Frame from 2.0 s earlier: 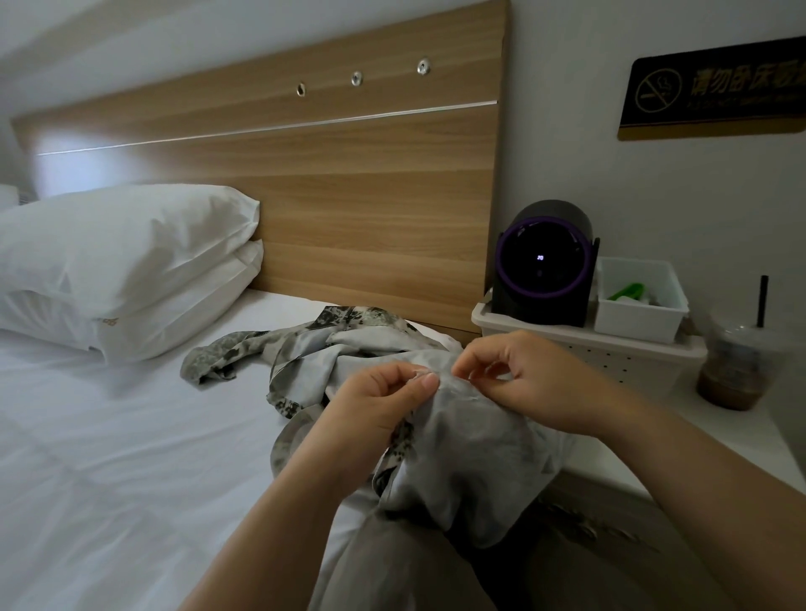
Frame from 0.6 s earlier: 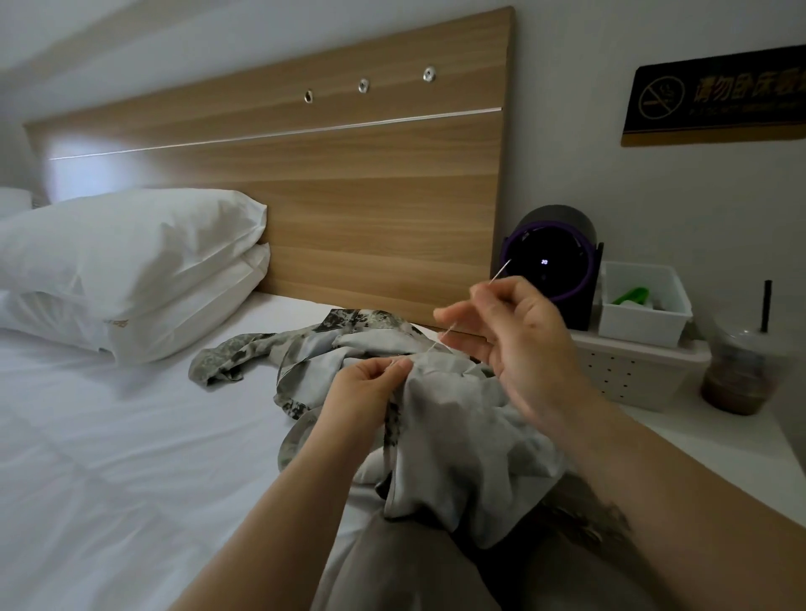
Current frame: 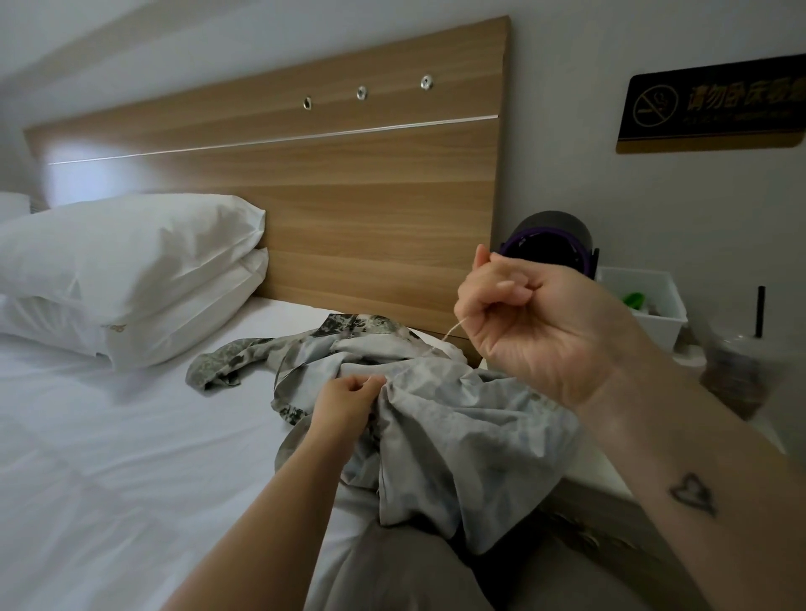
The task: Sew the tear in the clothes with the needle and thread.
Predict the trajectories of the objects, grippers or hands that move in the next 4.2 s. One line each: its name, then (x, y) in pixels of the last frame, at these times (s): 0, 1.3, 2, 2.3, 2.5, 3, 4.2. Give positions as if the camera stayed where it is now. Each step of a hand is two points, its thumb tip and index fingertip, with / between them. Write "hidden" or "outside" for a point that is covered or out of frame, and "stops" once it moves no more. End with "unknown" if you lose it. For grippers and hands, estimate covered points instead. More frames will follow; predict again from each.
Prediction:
sewing needle with white thread: (487, 259) (426, 402) (421, 400) (419, 395) (419, 395) (413, 390) (550, 281)
left hand: (382, 374)/(388, 387) (412, 378)/(418, 400) (409, 372)/(414, 386) (407, 368)/(414, 380) (410, 370)/(415, 383) (400, 369)/(410, 371) (424, 375)/(430, 391)
right hand: (477, 259)/(477, 247) (422, 399)/(425, 411) (417, 407)/(421, 419) (416, 405)/(420, 417) (416, 404)/(419, 416) (406, 402)/(414, 392) (539, 288)/(523, 296)

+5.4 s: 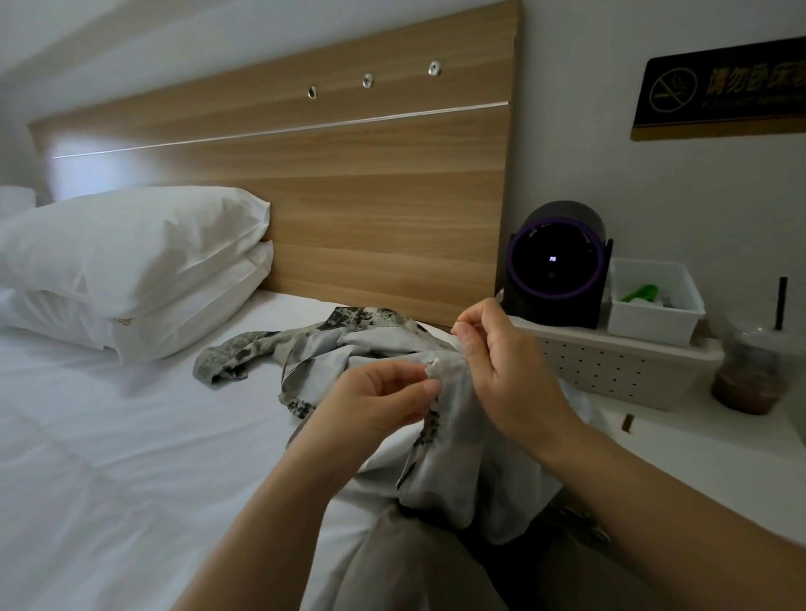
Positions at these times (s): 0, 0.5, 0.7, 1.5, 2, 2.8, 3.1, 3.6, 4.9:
grey patterned garment: (435, 416) (435, 413) (435, 415) (437, 415) (435, 414) (430, 403) (426, 403) (424, 400) (429, 411)
sewing needle with white thread: (453, 331) (461, 348) (468, 361) (467, 366) (448, 354) (426, 320) (472, 254) (482, 247) (457, 356)
left hand: (437, 388)/(446, 385) (440, 374)/(444, 379) (441, 376)/(443, 380) (440, 378)/(449, 390) (441, 370)/(456, 379) (429, 329)/(439, 342) (416, 337)/(421, 348) (390, 356)/(387, 381) (426, 372)/(437, 366)
right hand: (456, 322)/(454, 337) (460, 337)/(454, 347) (471, 366)/(459, 372) (472, 374)/(453, 374) (447, 360)/(435, 364) (425, 320)/(425, 321) (463, 257)/(456, 259) (468, 251)/(482, 239) (447, 356)/(453, 360)

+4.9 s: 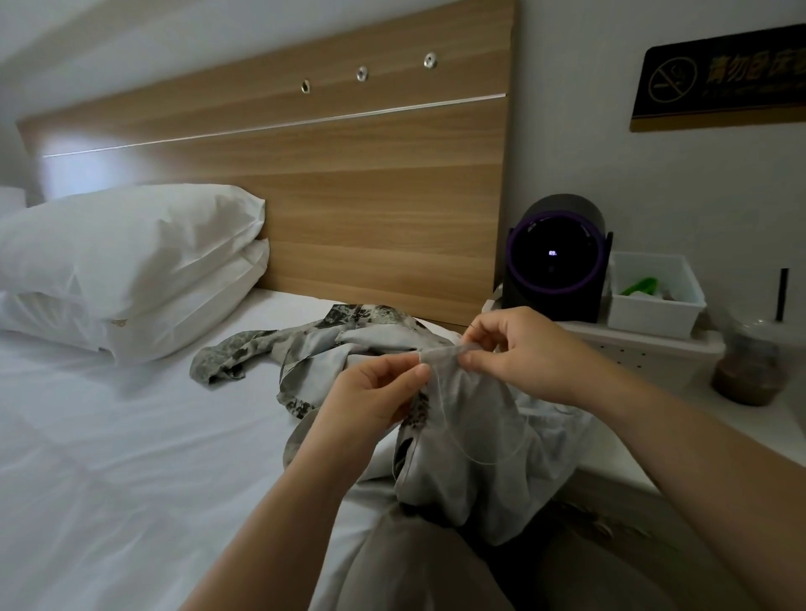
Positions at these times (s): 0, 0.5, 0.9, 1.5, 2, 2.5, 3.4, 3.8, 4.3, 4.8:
sewing needle with white thread: (458, 353) (436, 367) (478, 313) (433, 374) (434, 370) (431, 371) (433, 377) (432, 371) (447, 338) (463, 331)
left hand: (427, 370)/(438, 364) (439, 377)/(448, 375) (426, 370)/(440, 373) (425, 369)/(432, 367) (426, 367)/(430, 357) (424, 367)/(426, 359) (425, 376)/(435, 367) (417, 367)/(426, 357) (428, 374)/(443, 371) (443, 392)/(443, 379)
right hand: (448, 353)/(454, 358) (427, 360)/(434, 365) (473, 308)/(446, 317) (432, 382)/(431, 404) (435, 378)/(433, 399) (432, 375)/(430, 398) (431, 375)/(429, 403) (428, 374)/(434, 384) (438, 326)/(436, 357) (470, 318)/(461, 325)

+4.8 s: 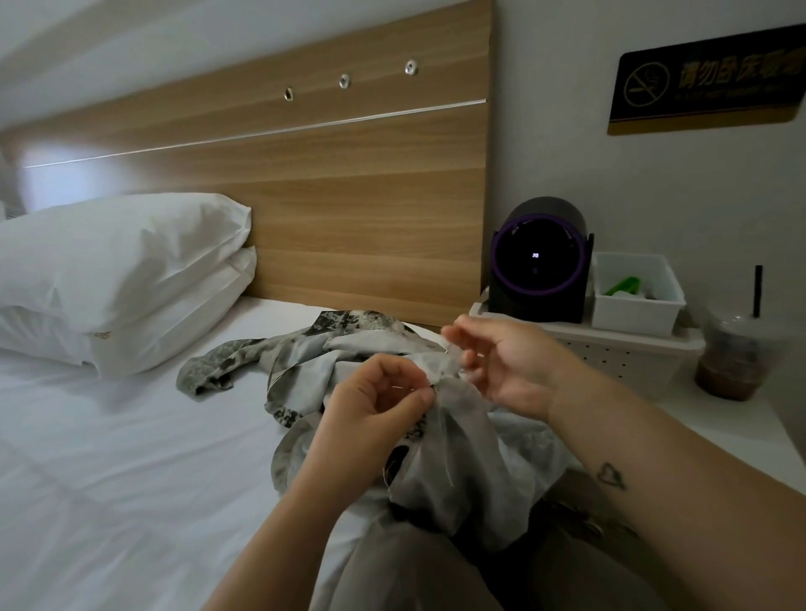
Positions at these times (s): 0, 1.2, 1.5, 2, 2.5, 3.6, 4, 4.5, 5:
grey patterned garment: (431, 418) (432, 417) (429, 421) (431, 419) (437, 420) (428, 431) (413, 426) stops
sewing needle with white thread: (447, 335) (451, 320) (425, 346) (441, 326) (489, 275) (421, 354) (423, 347) (416, 382) (419, 385)
left hand: (428, 396)/(427, 384) (422, 387)/(431, 366) (417, 380)/(420, 363) (439, 386)/(440, 365) (430, 404)/(457, 407) (432, 405)/(431, 400) (411, 404)/(413, 405) (398, 395)/(411, 399) (398, 397)/(413, 400)
right hand: (454, 322)/(445, 329) (450, 311)/(447, 322) (422, 340)/(421, 351) (441, 320)/(439, 329) (491, 271)/(482, 281) (418, 348)/(414, 359) (422, 348)/(420, 357) (418, 386)/(404, 391) (423, 391)/(406, 394)

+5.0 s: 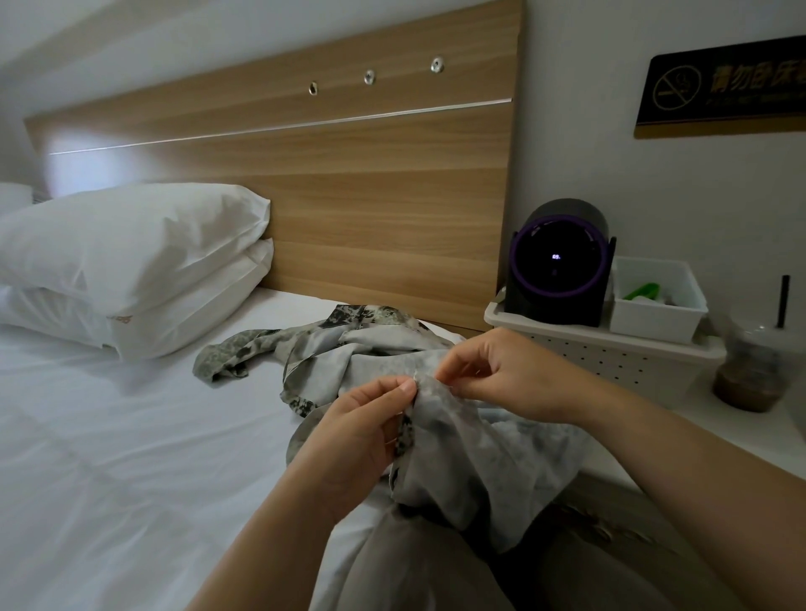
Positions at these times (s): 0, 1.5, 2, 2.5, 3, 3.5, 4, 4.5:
sewing needle with white thread: (438, 379) (424, 372) (431, 359) (425, 347) (505, 280) (413, 352) (403, 346) (443, 308)
left hand: (420, 389)/(433, 393) (421, 385)/(445, 391) (421, 381)/(441, 386) (417, 362)/(433, 369) (405, 358)/(418, 372) (436, 378)/(439, 388) (433, 375)/(440, 373) (446, 387)/(434, 390)
right hand: (442, 385)/(425, 387) (434, 384)/(420, 376) (443, 361)/(433, 362) (436, 338)/(435, 341) (509, 279)/(499, 282) (408, 347)/(410, 353) (401, 352)/(403, 359) (429, 311)/(422, 321)

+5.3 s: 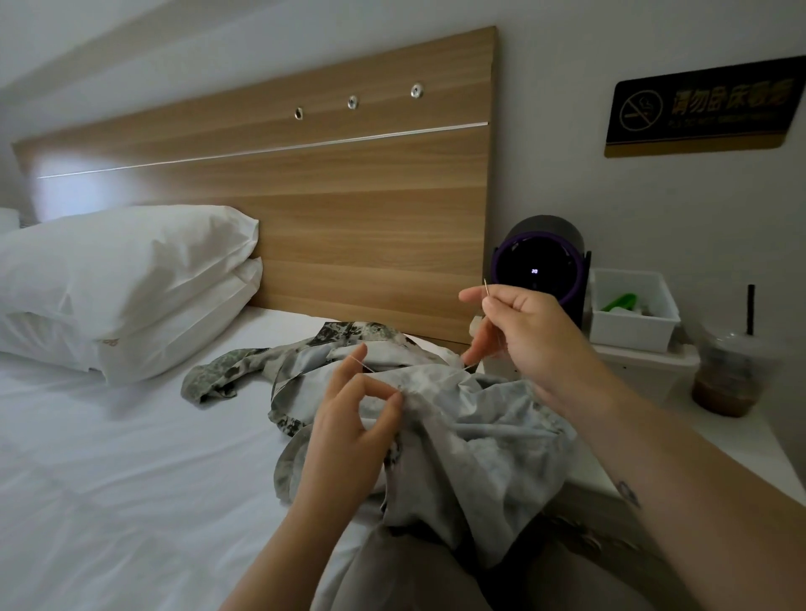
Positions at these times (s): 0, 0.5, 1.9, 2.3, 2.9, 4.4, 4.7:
sewing needle with white thread: (486, 291) (455, 348) (404, 354) (412, 337) (425, 332) (501, 240) (518, 214)
left hand: (403, 395)/(404, 405) (417, 406)/(415, 411) (435, 417)/(428, 422) (449, 421)/(438, 420) (442, 419)/(438, 426) (380, 348)/(389, 354) (382, 338)/(387, 350)
right hand: (486, 298)/(457, 300) (454, 337)/(443, 344) (405, 358)/(406, 358) (416, 339)/(410, 342) (422, 352)/(405, 330) (496, 242)/(470, 247) (511, 216)/(484, 214)

